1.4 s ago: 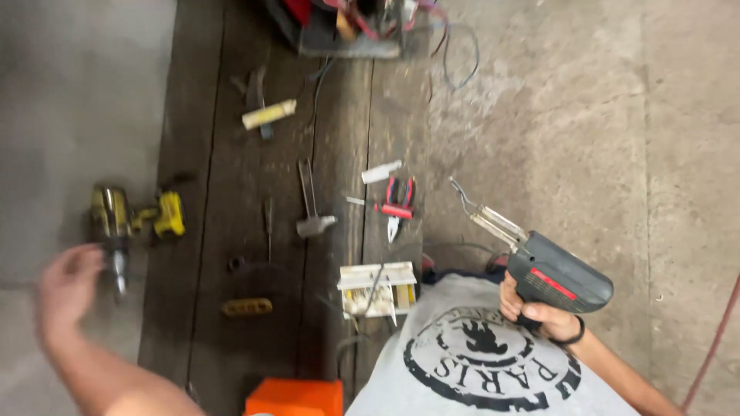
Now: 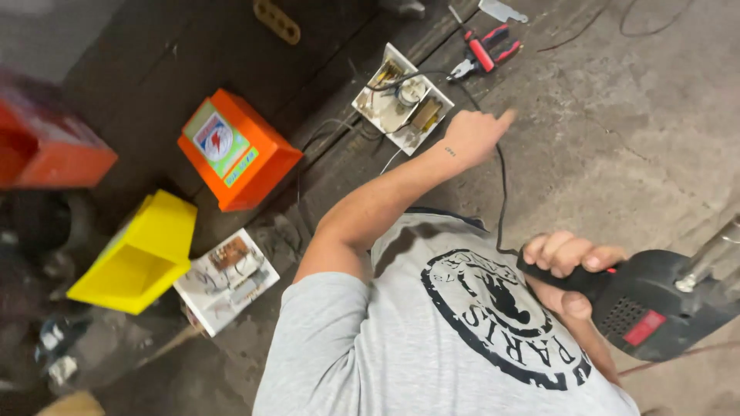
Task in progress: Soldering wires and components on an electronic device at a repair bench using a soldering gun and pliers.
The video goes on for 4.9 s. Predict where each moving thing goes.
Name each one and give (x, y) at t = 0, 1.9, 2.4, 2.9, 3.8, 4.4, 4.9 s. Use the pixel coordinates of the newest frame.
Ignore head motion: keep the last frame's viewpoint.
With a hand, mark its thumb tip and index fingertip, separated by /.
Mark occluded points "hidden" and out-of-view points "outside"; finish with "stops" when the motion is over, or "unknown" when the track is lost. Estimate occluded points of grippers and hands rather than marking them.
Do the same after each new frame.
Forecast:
black soldering gun: (653, 303) (510, 223) (525, 217) (525, 223) (535, 259) (536, 245) (521, 249)
right hand: (576, 303)/(589, 271) (466, 236)/(465, 211) (479, 223)/(483, 201) (480, 209)/(493, 196) (492, 241)/(491, 237) (485, 248)/(488, 235) (472, 244)/(475, 234)

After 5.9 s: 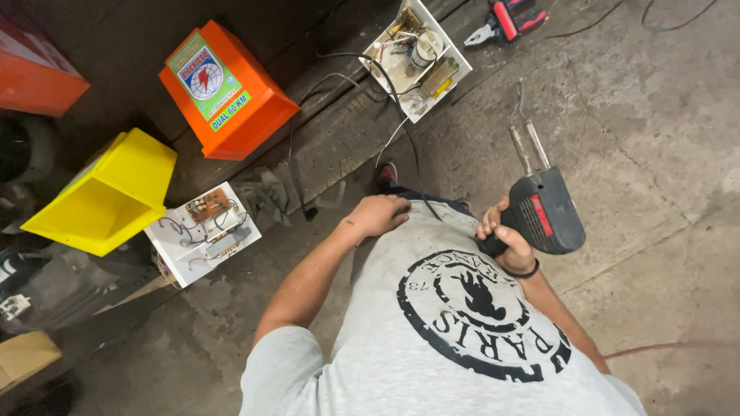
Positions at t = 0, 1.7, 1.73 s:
black soldering gun: (543, 211) (541, 142) (541, 140)
left hand: (409, 217)/(407, 208) outside outside

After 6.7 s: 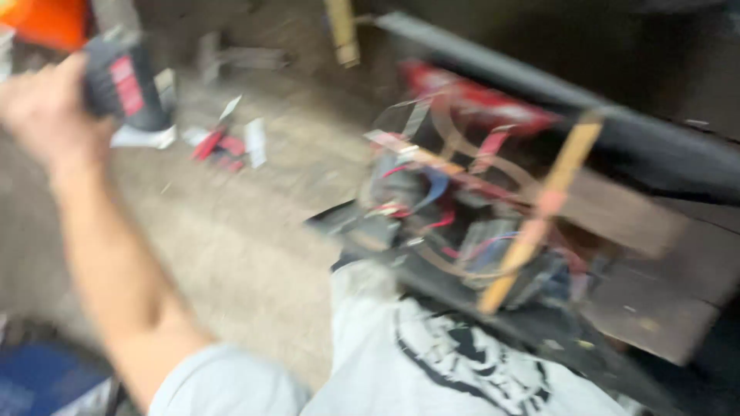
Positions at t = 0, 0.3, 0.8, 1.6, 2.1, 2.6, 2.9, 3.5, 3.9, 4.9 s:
black soldering gun: (127, 83) (47, 114) outside outside outside outside outside outside outside outside
white spool of solder wire: hidden hidden (249, 345) (118, 189) outside outside outside outside outside outside

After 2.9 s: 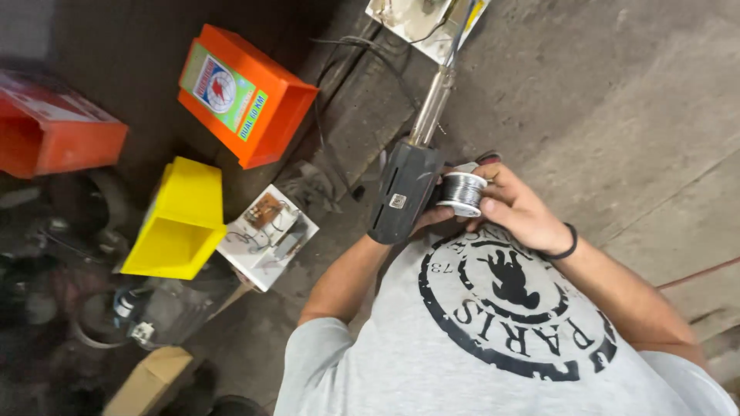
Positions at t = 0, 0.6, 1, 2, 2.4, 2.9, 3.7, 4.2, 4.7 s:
black soldering gun: (404, 192) (344, 185) (351, 197) (343, 189) (346, 188) (354, 189) (305, 147) (311, 156) (231, 107)
white spool of solder wire: (461, 193) (401, 184) (391, 188) (385, 193) (386, 194) (377, 205) (362, 177) (366, 182) (303, 133)
left hand: (427, 209)/(424, 182) (376, 180)/(380, 157) (340, 185)/(342, 165) (377, 199)/(381, 174) (376, 208)/(379, 182) (366, 216)/(376, 185) (348, 185)/(345, 149) (352, 193)/(349, 155) (289, 145)/(284, 107)
right hand: (480, 201)/(462, 180) (404, 202)/(408, 163) (389, 211)/(394, 156) (379, 212)/(392, 191) (387, 210)/(401, 183) (371, 216)/(373, 205) (402, 223)/(411, 228) (372, 200)/(375, 207) (432, 210)/(423, 218)

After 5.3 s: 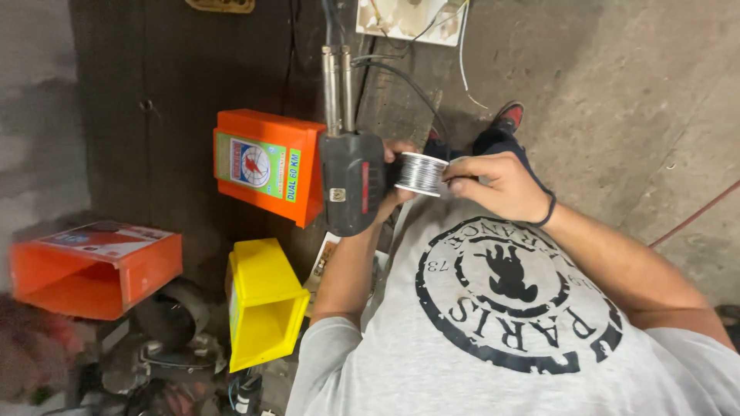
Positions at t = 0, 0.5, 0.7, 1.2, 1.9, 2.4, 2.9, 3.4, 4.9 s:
black soldering gun: (350, 181) (334, 189) (347, 193) (379, 202) (441, 183) (482, 162) (523, 128) (539, 111) (516, 104)
white spool of solder wire: (422, 174) (408, 180) (417, 182) (438, 184) (495, 150) (621, 110) (673, 73) (630, 32) outside
left hand: (413, 192)/(388, 159) (403, 198)/(377, 165) (403, 201)/(384, 170) (433, 197)/(417, 167) (468, 191)/(452, 169) (482, 168)/(473, 152) (534, 137)/(511, 127) (536, 115)/(517, 111) (504, 107)/(491, 98)
right hand: (447, 190)/(441, 181) (472, 195)/(468, 201) (507, 197)/(505, 199) (484, 191)/(468, 182) (496, 139)/(487, 128) (622, 109)/(598, 94) (662, 79)/(626, 54) (606, 38)/(589, 25) outside/(506, 1)

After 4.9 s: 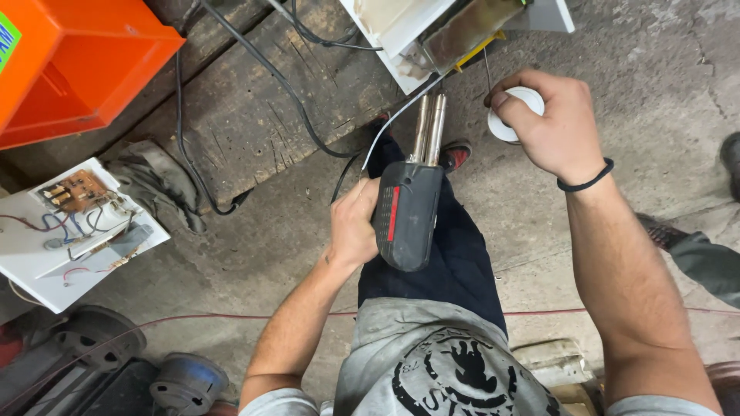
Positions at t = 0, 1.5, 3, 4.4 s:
black soldering gun: (407, 214) (393, 212) (383, 210) (384, 209)
white spool of solder wire: (516, 114) (509, 109) (515, 96) (519, 84)
left hand: (396, 205)/(393, 185) (384, 212)/(382, 200) (375, 211)/(365, 214) (376, 209)/(373, 206)
right hand: (502, 98)/(493, 103) (497, 93)/(486, 100) (511, 86)/(507, 92) (512, 79)/(525, 86)

